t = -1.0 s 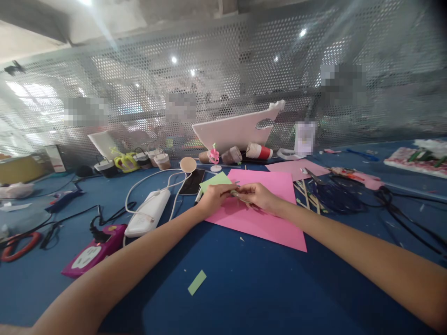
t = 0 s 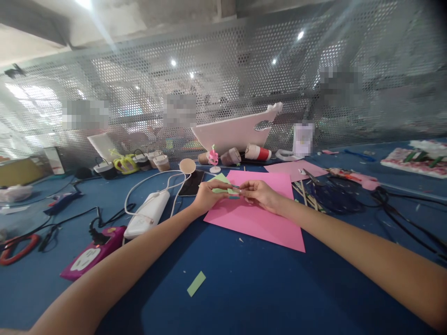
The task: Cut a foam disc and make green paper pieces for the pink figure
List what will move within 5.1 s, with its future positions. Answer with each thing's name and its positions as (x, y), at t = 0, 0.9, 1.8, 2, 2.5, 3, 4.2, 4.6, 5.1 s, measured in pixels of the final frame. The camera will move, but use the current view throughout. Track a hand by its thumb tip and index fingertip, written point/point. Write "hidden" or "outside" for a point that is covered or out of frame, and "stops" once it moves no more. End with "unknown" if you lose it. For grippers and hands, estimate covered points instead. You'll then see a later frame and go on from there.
left hand: (231, 195)/(231, 187) (231, 189)/(233, 181) (233, 193)/(236, 180) (231, 190)/(236, 180) (233, 192)/(242, 179) (235, 199)/(243, 179) (241, 200)/(246, 187) (239, 205)/(245, 194) (241, 202)/(243, 189)
right hand: (238, 193)/(240, 190) (239, 194)/(235, 190) (240, 193)/(237, 189) (239, 194)/(236, 192) (239, 193)/(236, 190) (237, 193)/(237, 193) (239, 198)/(239, 195) (239, 203)/(237, 200) (238, 199)/(239, 197)

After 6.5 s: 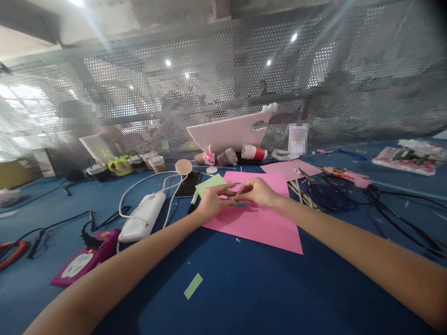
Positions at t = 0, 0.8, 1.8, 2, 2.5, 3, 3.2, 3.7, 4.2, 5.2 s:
left hand: (239, 204)/(237, 185) (235, 194)/(233, 182) (231, 186)/(228, 179) (231, 187)/(227, 180) (227, 183)/(230, 182) (233, 189)/(230, 178) (232, 189)/(229, 180) (229, 187)/(225, 180) (230, 188)/(227, 181) (233, 190)/(228, 183)
right hand: (233, 199)/(237, 199) (230, 191)/(240, 193) (241, 177)/(236, 200) (236, 183)/(238, 199) stops

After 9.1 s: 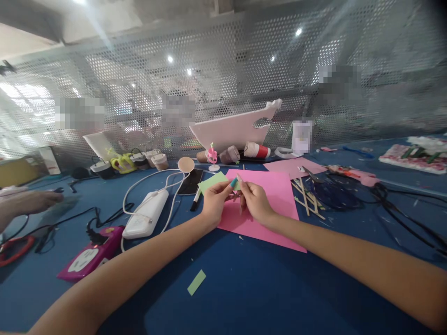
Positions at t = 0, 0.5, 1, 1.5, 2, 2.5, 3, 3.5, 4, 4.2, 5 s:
left hand: (236, 185)/(235, 183) (238, 188)/(236, 179) (234, 184)/(233, 179) (235, 185)/(232, 184) (238, 186)/(236, 181) (238, 189)/(236, 181) (237, 189)/(235, 183) (234, 187)/(233, 183) (236, 188)/(236, 187) (235, 186)/(239, 185) (235, 193)/(236, 191)
right hand: (239, 178)/(237, 196) (239, 178)/(241, 195) (245, 174)/(242, 191) (237, 181)/(242, 190) (245, 174)/(243, 188) (238, 178)/(242, 188) (239, 177)/(242, 190) (239, 181)/(242, 191) (239, 187)/(243, 195) (240, 188)/(245, 194) (235, 186)/(239, 194)

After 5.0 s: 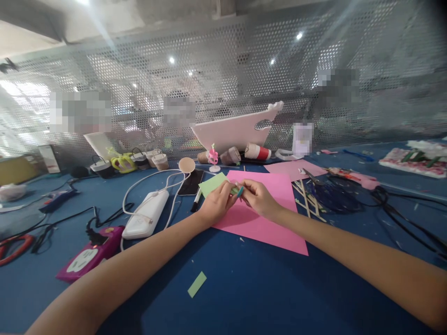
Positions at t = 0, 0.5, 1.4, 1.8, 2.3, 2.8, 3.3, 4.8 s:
left hand: (236, 194)/(238, 193) (236, 194)/(235, 194) (234, 194)/(240, 183) (235, 192)/(235, 193) (237, 188)/(237, 183) (237, 186)/(236, 197) (232, 185)/(234, 198) (236, 186)/(238, 196)

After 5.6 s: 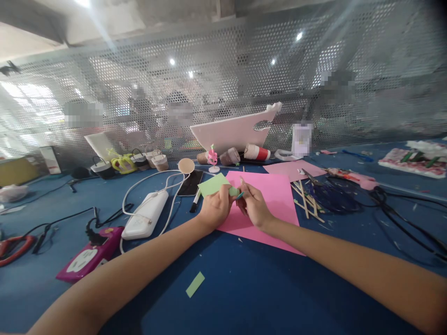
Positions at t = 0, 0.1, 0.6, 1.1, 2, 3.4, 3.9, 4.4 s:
left hand: (234, 194)/(232, 191) (234, 193)/(230, 192) (235, 194)/(231, 194) (231, 193)/(229, 190) (232, 194)/(228, 194) (232, 186)/(233, 199) (227, 183)/(231, 200) (237, 186)/(234, 201)
right hand: (242, 180)/(241, 198) (240, 182)/(240, 198) (236, 185)/(242, 201) (240, 182)/(242, 198) (237, 187)/(239, 200) stops

